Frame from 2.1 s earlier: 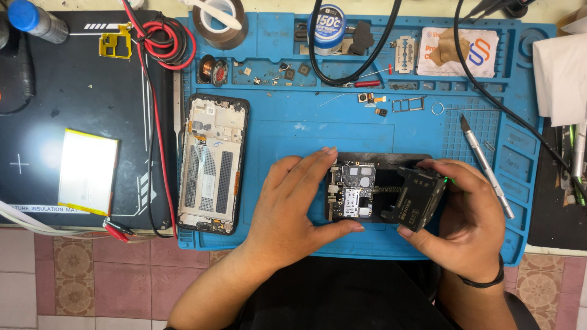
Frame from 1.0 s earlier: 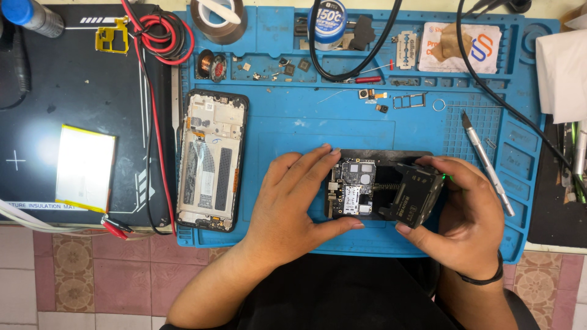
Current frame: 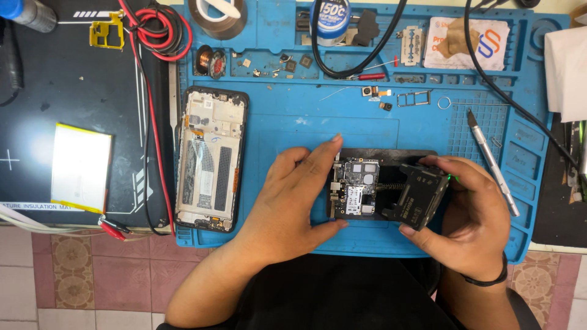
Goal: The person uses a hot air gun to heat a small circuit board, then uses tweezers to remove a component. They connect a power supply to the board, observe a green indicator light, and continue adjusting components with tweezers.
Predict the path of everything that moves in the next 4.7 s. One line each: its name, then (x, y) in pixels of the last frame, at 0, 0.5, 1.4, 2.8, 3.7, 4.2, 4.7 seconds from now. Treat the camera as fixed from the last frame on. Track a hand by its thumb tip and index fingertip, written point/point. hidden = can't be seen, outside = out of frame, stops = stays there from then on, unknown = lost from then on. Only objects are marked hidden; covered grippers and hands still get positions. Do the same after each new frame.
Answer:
black cube cooling fan with green light: (419, 196) (424, 212) (429, 223) (412, 203) stops
small grey thermal pad: (371, 168) (372, 179) (373, 186) (366, 172) stops
left hand: (341, 227)/(336, 137) (343, 222)/(339, 157) (342, 223)/(345, 177) (340, 227)/(349, 164) (344, 227)/(355, 168) (353, 229)/(352, 163) (359, 233)/(355, 168)
right hand: (401, 226)/(442, 162) (403, 236)/(452, 177) (403, 245)/(456, 184) (396, 230)/(437, 168) stops

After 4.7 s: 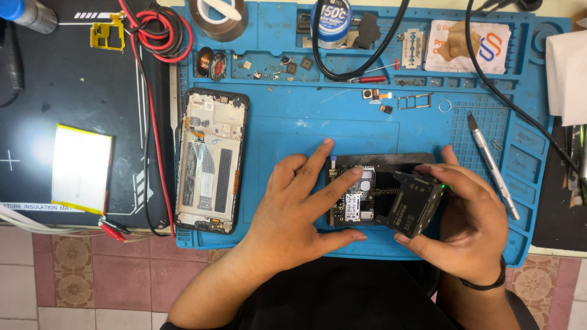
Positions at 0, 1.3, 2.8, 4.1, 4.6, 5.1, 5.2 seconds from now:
left hand: (360, 238)/(356, 173) (363, 238)/(360, 175) (361, 237)/(357, 173) (363, 243)/(367, 182) (366, 249)/(371, 187) (367, 250)/(364, 173) (367, 246)/(355, 165)

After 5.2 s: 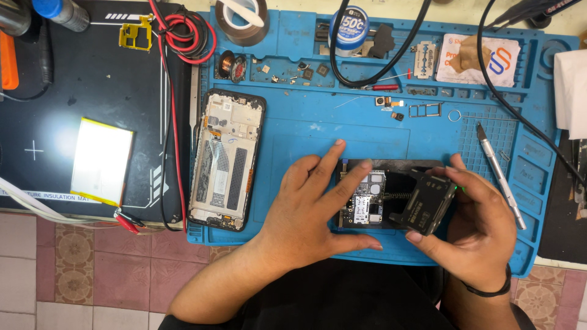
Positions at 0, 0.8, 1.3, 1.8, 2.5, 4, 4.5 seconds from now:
black cube cooling fan with green light: (427, 203) (436, 193) (438, 194) (406, 185) (380, 210) (383, 221) (383, 214)
black PCB holder with clamped circuit board: (388, 194) (390, 194) (390, 201) (390, 210) (397, 214) (397, 212) (400, 210)
left hand: (377, 251)/(369, 169) (368, 240)/(361, 161) (362, 245)/(319, 150) (365, 245)/(322, 147) (365, 244)/(323, 146) (360, 237)/(331, 146) (359, 236)/(330, 145)
right hand: (409, 232)/(450, 172) (420, 227)/(462, 157) (419, 221)/(458, 152) (386, 220)/(406, 137) (368, 232)/(384, 163) (362, 253)/(388, 178) (363, 247)/(388, 169)

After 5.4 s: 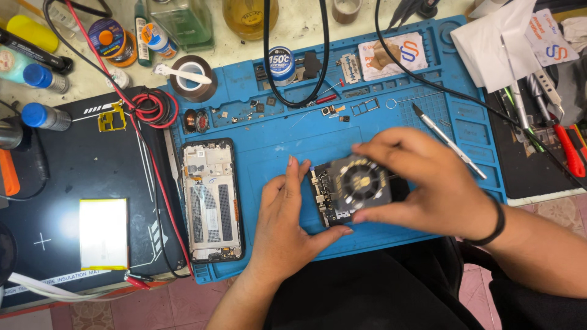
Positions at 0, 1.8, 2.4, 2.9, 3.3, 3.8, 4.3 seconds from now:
black cube cooling fan with green light: (358, 183) (450, 67) stops
black PCB holder with clamped circuit board: (344, 206) (361, 185) stops
curved metal tweezers: hidden hidden (432, 194) (418, 206) (418, 206) (419, 203) (418, 198)
left hand: (346, 234)/(288, 158) (350, 234)/(297, 159) stops

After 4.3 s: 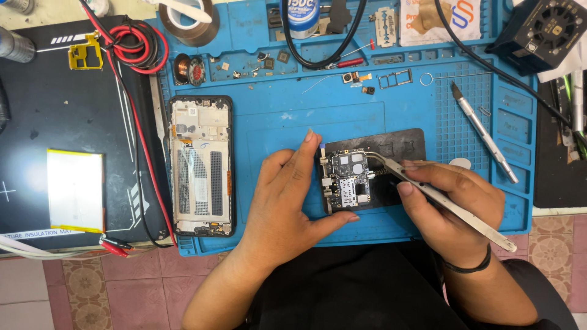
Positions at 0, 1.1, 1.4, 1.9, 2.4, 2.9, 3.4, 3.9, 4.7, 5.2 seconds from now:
curved metal tweezers: (442, 200) (445, 200) (444, 199) (442, 196) (441, 194) (439, 190) (449, 187) (444, 206) (451, 198) (456, 169)
small grey thermal pad: (358, 158) (358, 158) (358, 158) (358, 158) (359, 156) (357, 153) (362, 152) (355, 168) (310, 189) hidden
left hand: (354, 220)/(310, 134) (355, 221)/(311, 134) (356, 221)/(312, 135) (356, 221)/(311, 136) (368, 225)/(350, 159) (367, 228)/(352, 163) (359, 223)/(325, 152) (337, 205)/(296, 138) (317, 193)/(285, 143) (214, 177)/(139, 137)
right hand: (399, 180)/(415, 168) (398, 180)/(414, 168) (398, 181)/(413, 169) (398, 178)/(413, 167) (398, 175)/(411, 166) (403, 175)/(419, 169) (413, 174)/(428, 169) (399, 191)/(417, 180) (409, 187)/(425, 179) (435, 167)/(449, 165)

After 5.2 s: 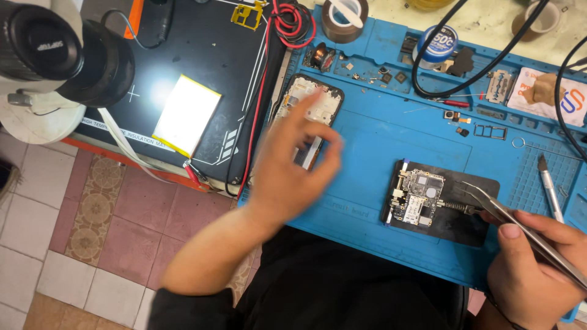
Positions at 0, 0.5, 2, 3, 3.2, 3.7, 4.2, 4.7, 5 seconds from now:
curved metal tweezers: (527, 235) (529, 239) (505, 243) (378, 98) (359, 104) (345, 125) (346, 122) (470, 109) (562, 209)
small grey thermal pad: hidden hidden (392, 195) (302, 100) (302, 97) (300, 107) hidden hidden hidden
left hand: (338, 149)/(321, 92) (288, 88)/(308, 10) (386, 204)/(404, 119) (327, 162)/(273, 79) (326, 161)/(270, 78) (330, 159)/(271, 78) (336, 163)/(290, 93) (331, 158)/(291, 95) (375, 186)/(354, 122)
right hand: (507, 226)/(521, 229) (502, 225)/(518, 230) (461, 232)/(469, 215) (343, 106)/(350, 93) (329, 111)/(336, 98) (319, 128)/(323, 113) (320, 128)/(325, 107) (420, 121)/(427, 100) (521, 197)/(538, 181)

